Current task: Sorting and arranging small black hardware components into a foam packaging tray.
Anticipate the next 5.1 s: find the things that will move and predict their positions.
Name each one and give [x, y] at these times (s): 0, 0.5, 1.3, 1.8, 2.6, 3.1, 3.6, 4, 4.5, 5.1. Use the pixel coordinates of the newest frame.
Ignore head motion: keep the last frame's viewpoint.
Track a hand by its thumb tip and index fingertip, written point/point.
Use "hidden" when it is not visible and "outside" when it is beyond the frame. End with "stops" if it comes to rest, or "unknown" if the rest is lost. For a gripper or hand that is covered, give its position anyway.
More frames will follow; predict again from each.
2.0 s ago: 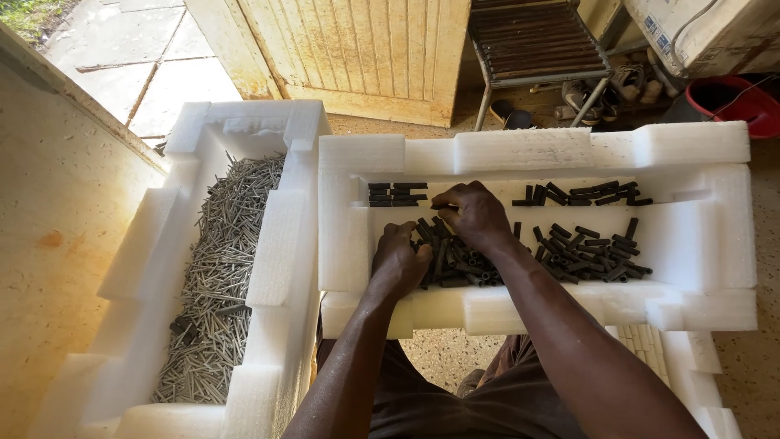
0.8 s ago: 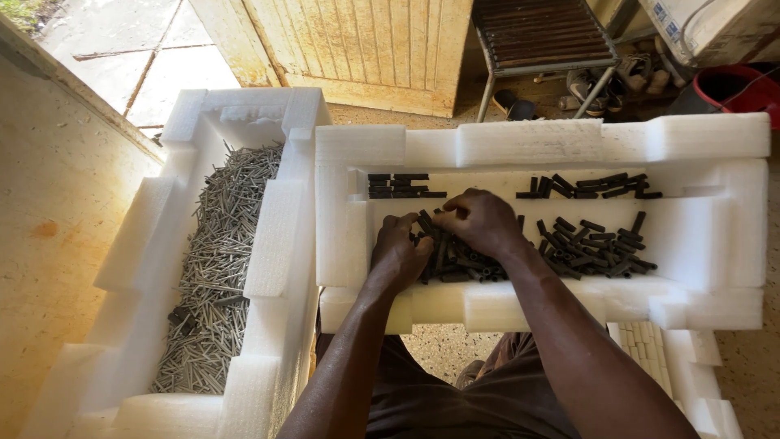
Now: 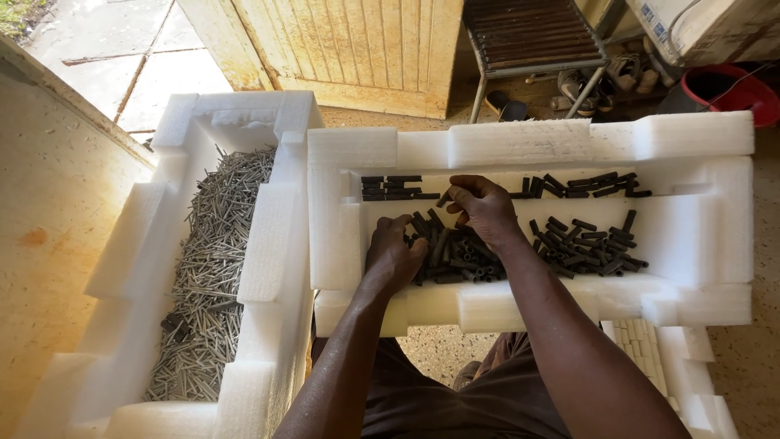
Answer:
short black tube: [444, 199] [440, 185] [417, 185] [412, 185] [414, 185] [419, 186] [419, 186] [419, 186] hidden hidden
short black tube: hidden hidden hidden hidden hidden [435, 216] [440, 193] [431, 190] [427, 190] [434, 190]
right hand: [450, 188]/[454, 181] [448, 180]/[455, 177] [423, 183]/[432, 181] [411, 183]/[434, 184] [422, 179]/[440, 182] [430, 224]/[437, 215] [444, 198]/[440, 189] [438, 196]/[433, 190] [430, 188]/[435, 186] [431, 192]/[434, 184]

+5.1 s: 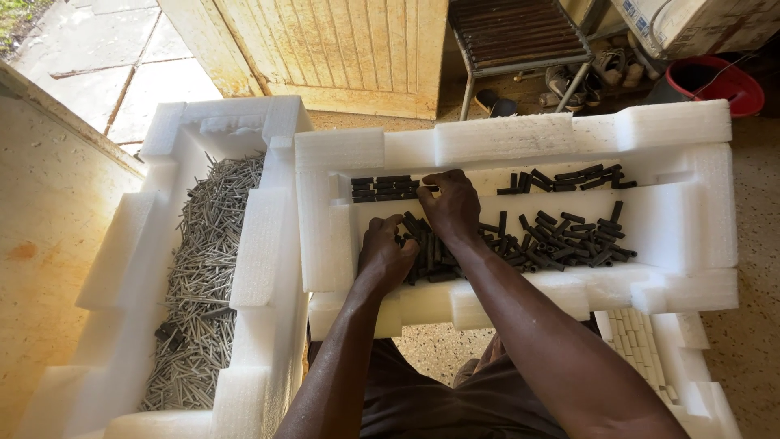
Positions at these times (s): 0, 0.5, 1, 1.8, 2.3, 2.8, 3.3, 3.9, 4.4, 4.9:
short black tube: [507, 191] [508, 192] [460, 178] [433, 183] [430, 189] stops
short black tube: hidden hidden hidden hidden [449, 193] [430, 195] [438, 194] stops
short black tube: hidden hidden [509, 183] [509, 183] [509, 183] [509, 183] [512, 181] [488, 187] [473, 195] [456, 194]
right hand: [422, 190]/[425, 182] [513, 200]/[516, 185] [465, 180]/[466, 172] [441, 187]/[443, 179] [458, 197]/[457, 186] [444, 192]/[448, 188] [509, 189]/[518, 184] [486, 190]/[487, 182] [476, 190]/[481, 188] [469, 190]/[468, 186]

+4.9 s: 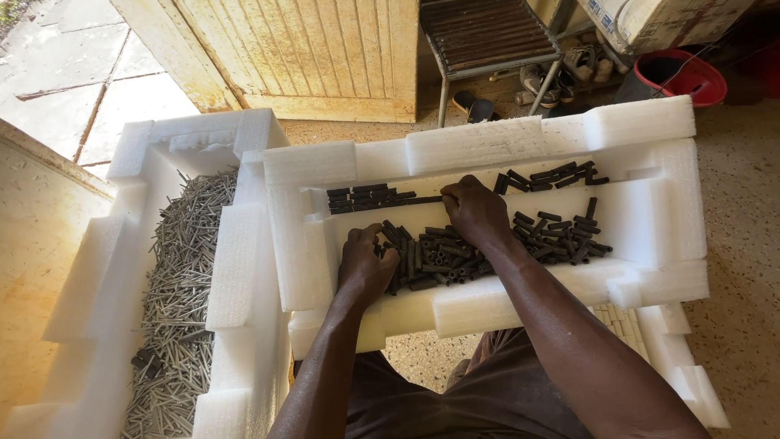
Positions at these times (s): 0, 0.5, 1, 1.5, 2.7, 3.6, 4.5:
short black tube: [498, 184] [503, 182] [467, 183] [431, 190] stops
short black tube: [505, 185] [505, 185] [505, 185] [505, 185] [483, 184] [414, 192] [401, 191]
right hand: [445, 195]/[444, 190] [487, 189]/[506, 188] [465, 190]/[467, 182] [436, 194]/[434, 188] [478, 190]/[485, 189] [417, 199]/[415, 190] [415, 201]/[409, 193]

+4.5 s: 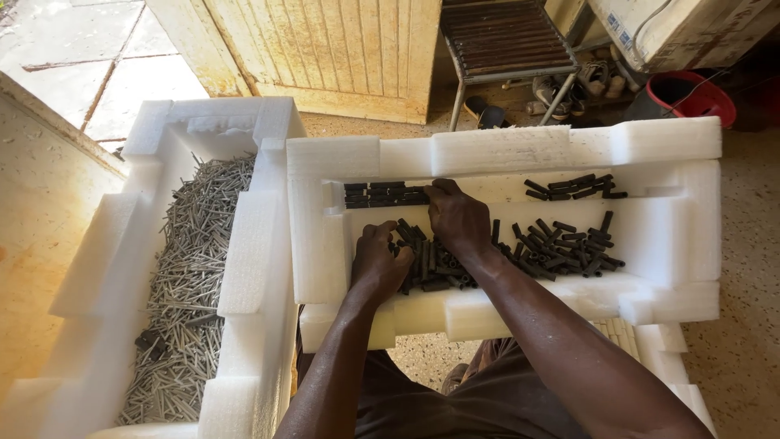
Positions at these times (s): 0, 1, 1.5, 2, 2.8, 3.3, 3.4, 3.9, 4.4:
short black tube: [536, 187] [536, 190] [470, 187] [448, 191] [439, 192] [437, 193] [438, 193] hidden hidden
left hand: [405, 249]/[395, 224] [408, 249]/[396, 224] [406, 238]/[395, 223] [422, 217]/[429, 198] [423, 223]/[426, 201] [425, 223]/[427, 202] [425, 224]/[426, 202] [402, 211]/[406, 192] [412, 213]/[410, 192]
right hand: [432, 200]/[425, 192] [539, 196]/[540, 186] [471, 193]/[468, 182] [451, 198]/[440, 188] [447, 204]/[434, 197] [439, 209]/[428, 203] [442, 210]/[430, 203] [446, 206]/[433, 198] [440, 196]/[433, 184]

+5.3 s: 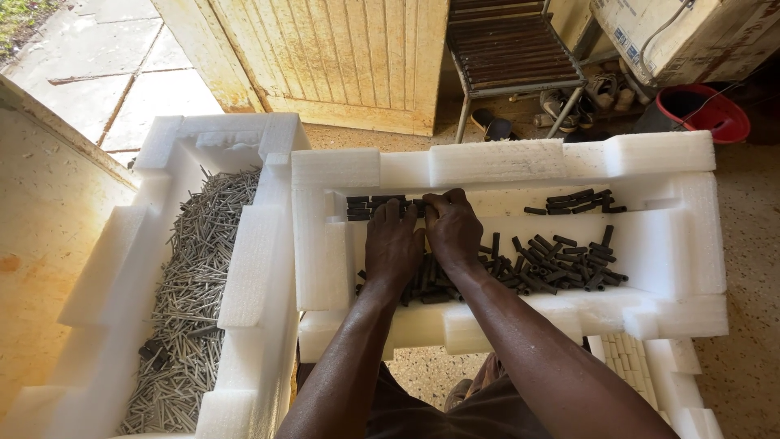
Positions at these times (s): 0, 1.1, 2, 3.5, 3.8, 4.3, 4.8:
short black tube: [535, 211] [535, 211] [535, 211] [489, 212] [469, 213] stops
right hand: [427, 208]/[425, 199] [419, 196]/[430, 200] [416, 216]/[412, 199] [498, 211]/[489, 207] [488, 212]/[480, 206] [566, 203]/[575, 193] [554, 202]/[561, 189]

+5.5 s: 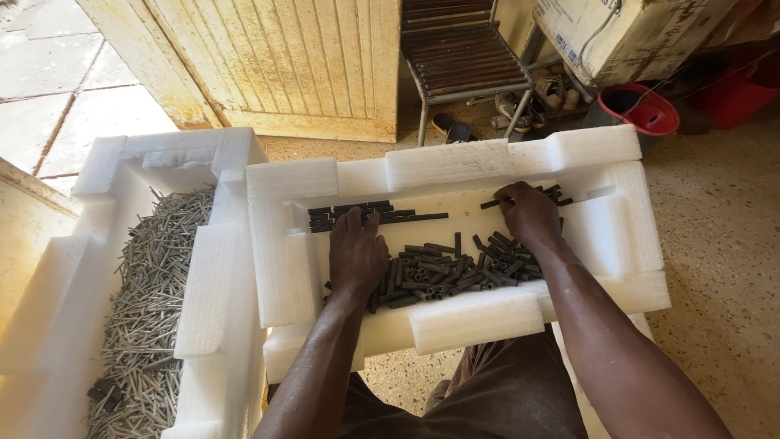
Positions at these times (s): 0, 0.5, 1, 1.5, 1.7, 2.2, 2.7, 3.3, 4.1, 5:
short black tube: [491, 204] [464, 213] stops
short black tube: hidden hidden hidden [507, 198] [504, 192] [444, 210] [430, 211] [423, 212] [433, 211] hidden
short black tube: hidden hidden hidden [509, 207] [509, 207] [509, 207] [509, 207] [509, 207] [505, 205] [403, 205]
right hand: [503, 201]/[498, 197] [472, 212]/[466, 206] [516, 196]/[517, 191] [524, 200]/[521, 192] [522, 197]/[519, 190] [461, 212]/[458, 205] [448, 202]/[448, 200] [431, 206]/[429, 201] [513, 194]/[521, 199] [412, 197]/[421, 202]

